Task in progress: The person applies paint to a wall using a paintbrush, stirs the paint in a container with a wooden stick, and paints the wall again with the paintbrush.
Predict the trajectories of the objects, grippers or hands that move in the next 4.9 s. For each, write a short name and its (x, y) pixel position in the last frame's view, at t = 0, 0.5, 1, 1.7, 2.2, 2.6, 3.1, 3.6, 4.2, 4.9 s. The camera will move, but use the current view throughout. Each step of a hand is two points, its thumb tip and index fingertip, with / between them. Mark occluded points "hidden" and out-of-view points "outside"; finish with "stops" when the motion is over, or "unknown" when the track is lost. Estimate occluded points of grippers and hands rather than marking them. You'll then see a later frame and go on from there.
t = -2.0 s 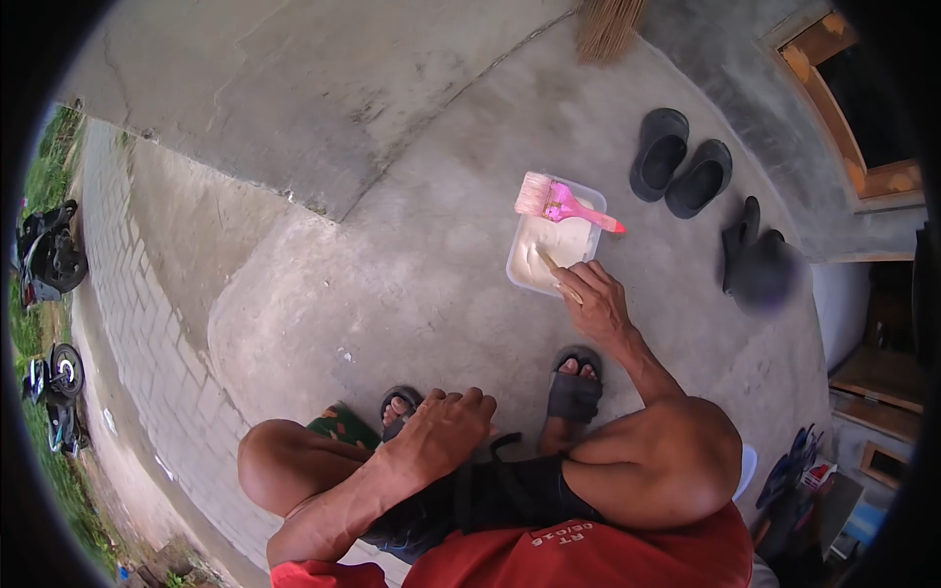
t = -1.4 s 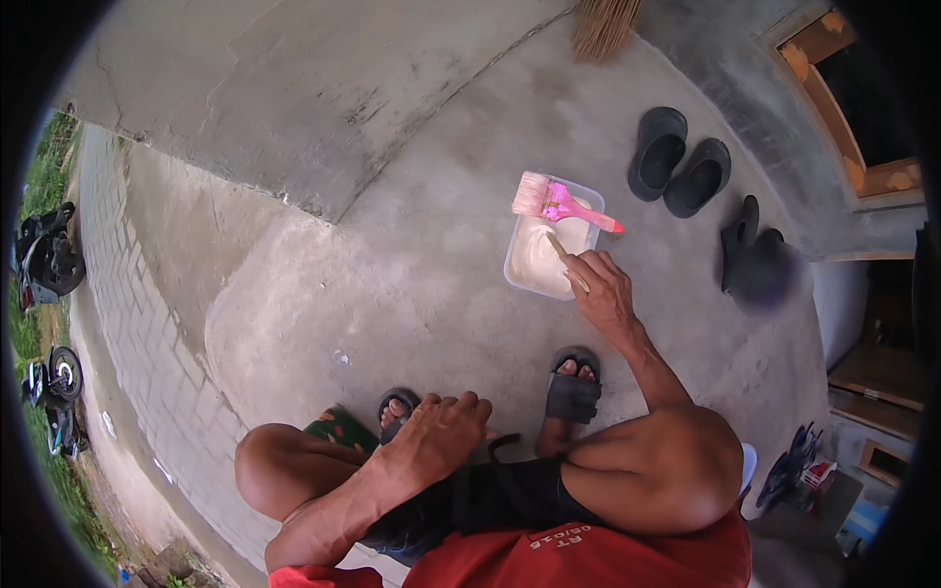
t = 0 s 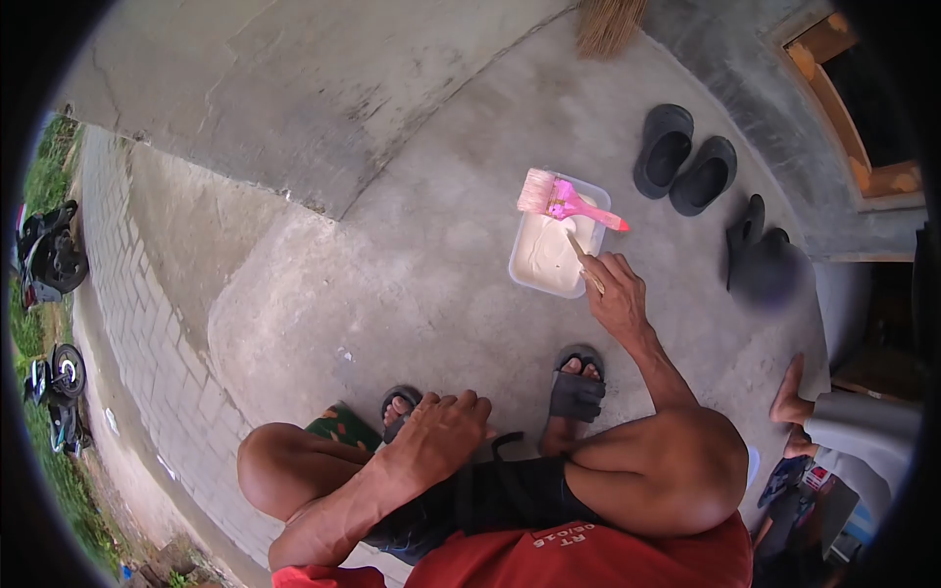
wooden stirring stick: (584, 260) (577, 261) (558, 275) (580, 258) (573, 254) (576, 279) (574, 242) (585, 258) (581, 271) (577, 271)
right hand: (588, 273)/(581, 256) (577, 282)/(571, 262) (566, 294)/(557, 276) (582, 279)/(575, 259) (573, 277)/(566, 259) (583, 288)/(578, 271) (575, 259)/(570, 239) (583, 275)/(581, 256) (588, 282)/(582, 265) (580, 269)/(577, 263)

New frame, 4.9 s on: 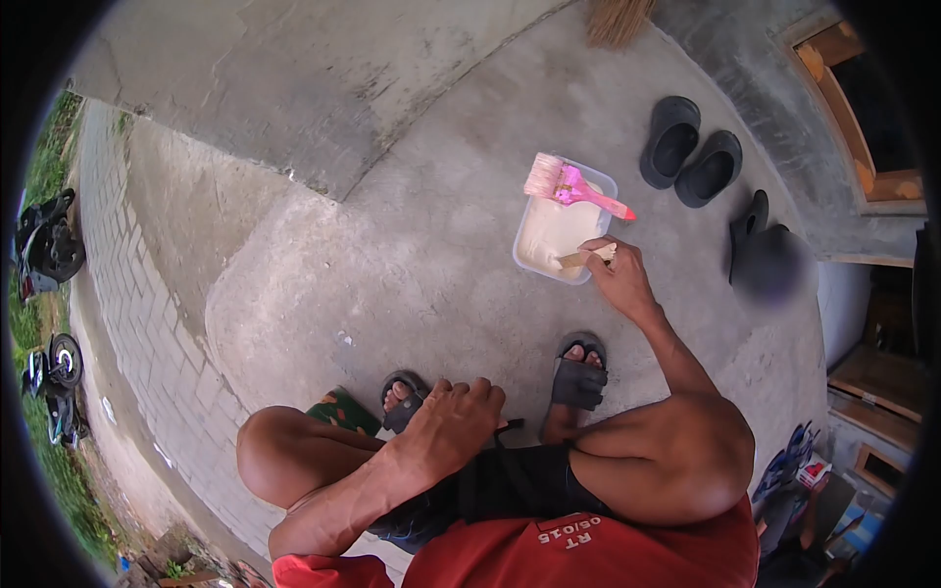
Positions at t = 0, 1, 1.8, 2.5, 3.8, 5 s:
wooden stirring stick: (584, 257) (594, 242) (584, 232) (569, 266) (590, 258) (594, 248)
right hand: (587, 255)/(584, 249) (590, 256)/(591, 235) (587, 252)/(582, 232) (594, 275)/(587, 256) (596, 278)/(590, 259) (588, 286)/(578, 269)

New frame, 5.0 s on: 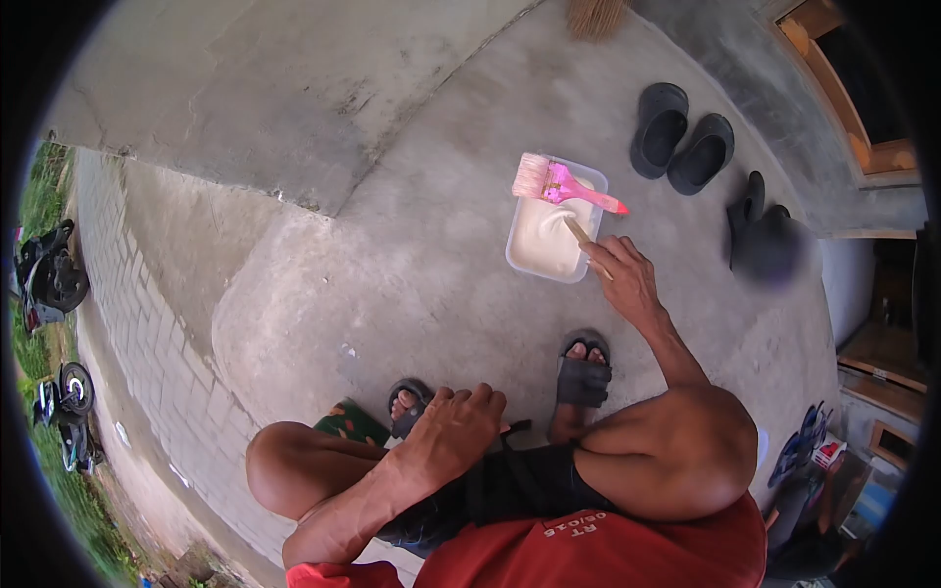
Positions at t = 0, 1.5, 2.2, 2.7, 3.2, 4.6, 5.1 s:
wooden stirring stick: (587, 245) (559, 258) (557, 257) (571, 266) (577, 233) (568, 270) (562, 236)
right hand: (583, 284)/(572, 267) (568, 275)/(560, 256) (565, 271)/(556, 253) (581, 282)/(573, 262) (581, 258)/(574, 239) (572, 289)/(567, 271) (567, 259)/(557, 233)

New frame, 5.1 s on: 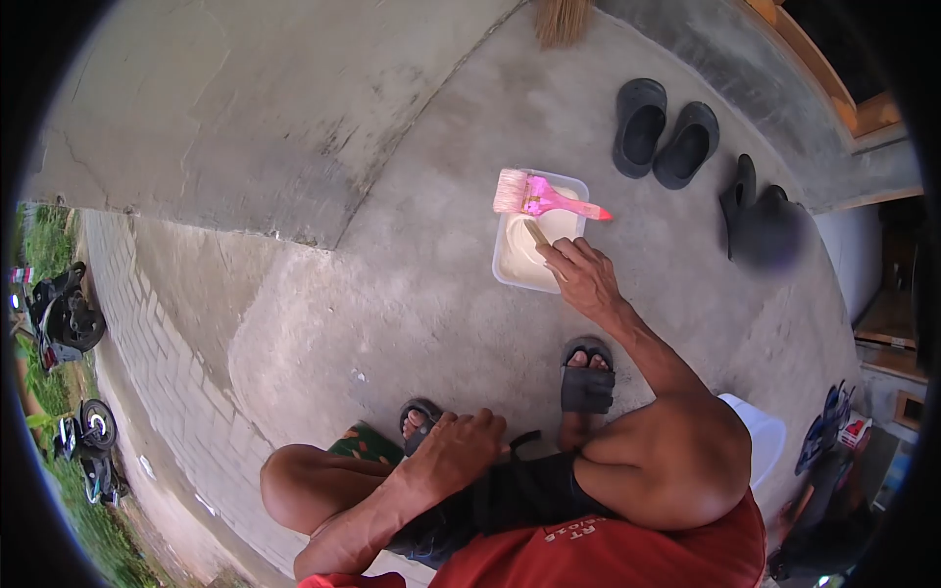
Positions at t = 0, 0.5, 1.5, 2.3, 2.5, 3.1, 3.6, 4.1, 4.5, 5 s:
wooden stirring stick: (545, 247) (547, 276) (561, 265) (547, 247) (535, 289) (542, 281) (542, 243) (560, 271) (554, 258) (550, 276)
right hand: (553, 270)/(539, 245) (552, 288)/(547, 272) (559, 281)/(551, 263) (554, 271)/(545, 252) (544, 302)/(533, 288) (553, 290)/(544, 276) (549, 263)/(544, 244) (562, 284)/(553, 267) (560, 271)/(552, 256) (555, 288)/(547, 271)

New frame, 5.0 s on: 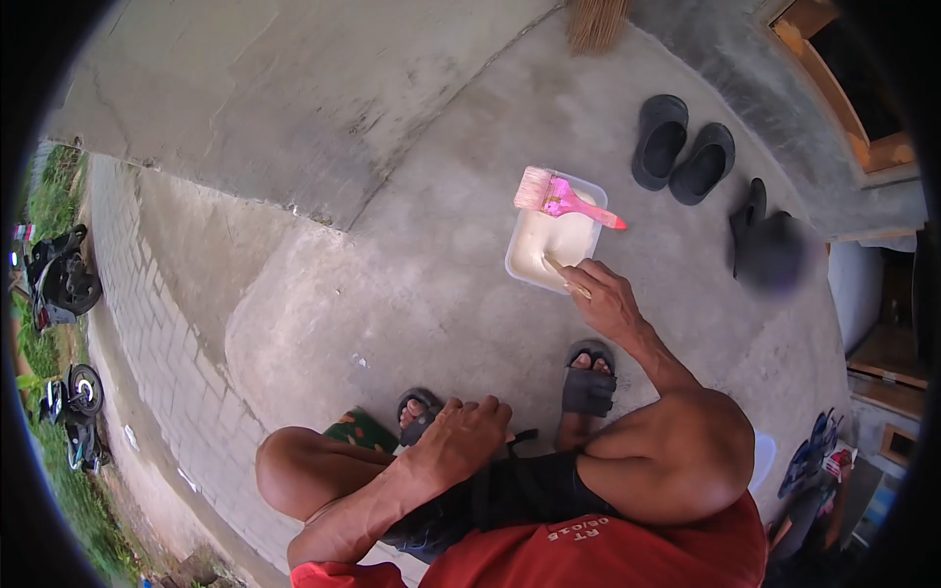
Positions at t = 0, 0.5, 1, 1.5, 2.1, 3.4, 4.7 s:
wooden stirring stick: (566, 276) (583, 259) (548, 278) (562, 285) (579, 263) (566, 277) (574, 247)
right hand: (570, 288)/(564, 271) (585, 274)/(581, 255) (554, 286)/(549, 275) (570, 292)/(565, 276) (580, 276)/(577, 262) (570, 288)/(562, 271) (578, 257)/(574, 242)

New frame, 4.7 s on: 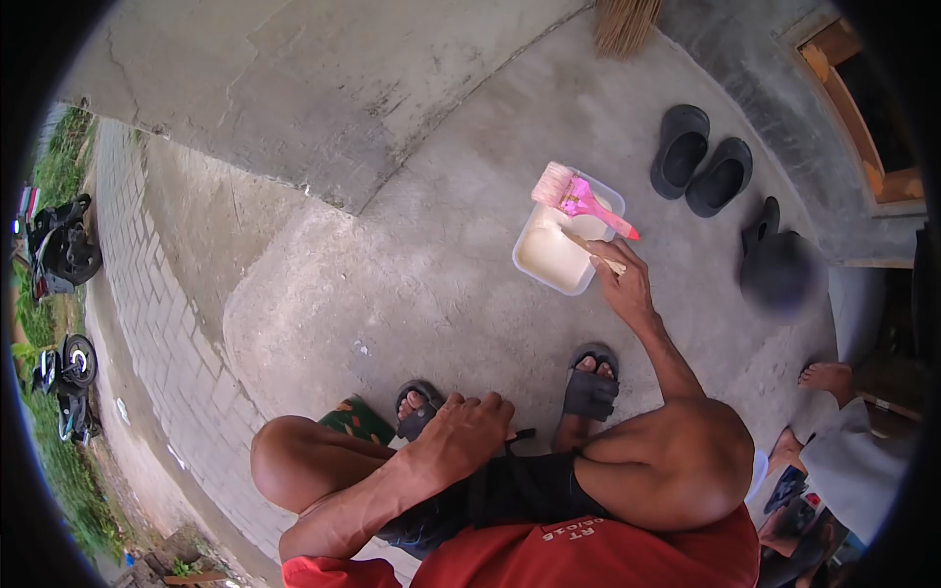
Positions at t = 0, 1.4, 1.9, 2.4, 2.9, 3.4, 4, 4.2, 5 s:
wooden stirring stick: (591, 250) (575, 286) (587, 255) (597, 280) (570, 289) stops
pink paintbrush: (581, 200) (581, 200) (581, 200) (581, 200) (581, 200) (581, 200) (646, 194) (631, 203) (584, 208)
left hand: (511, 437)/(498, 419) (514, 435)/(502, 417) (514, 435)/(500, 418) (512, 436)/(500, 417) (514, 435)/(502, 415) (508, 417)/(499, 400) stops
right hand: (595, 260)/(591, 245) (579, 292)/(576, 274) (587, 270)/(584, 252) (601, 296)/(598, 277) (583, 317)/(572, 291) (615, 230)/(624, 222) (707, 199)/(683, 194) (682, 194)/(663, 196) (593, 208)/(593, 197)

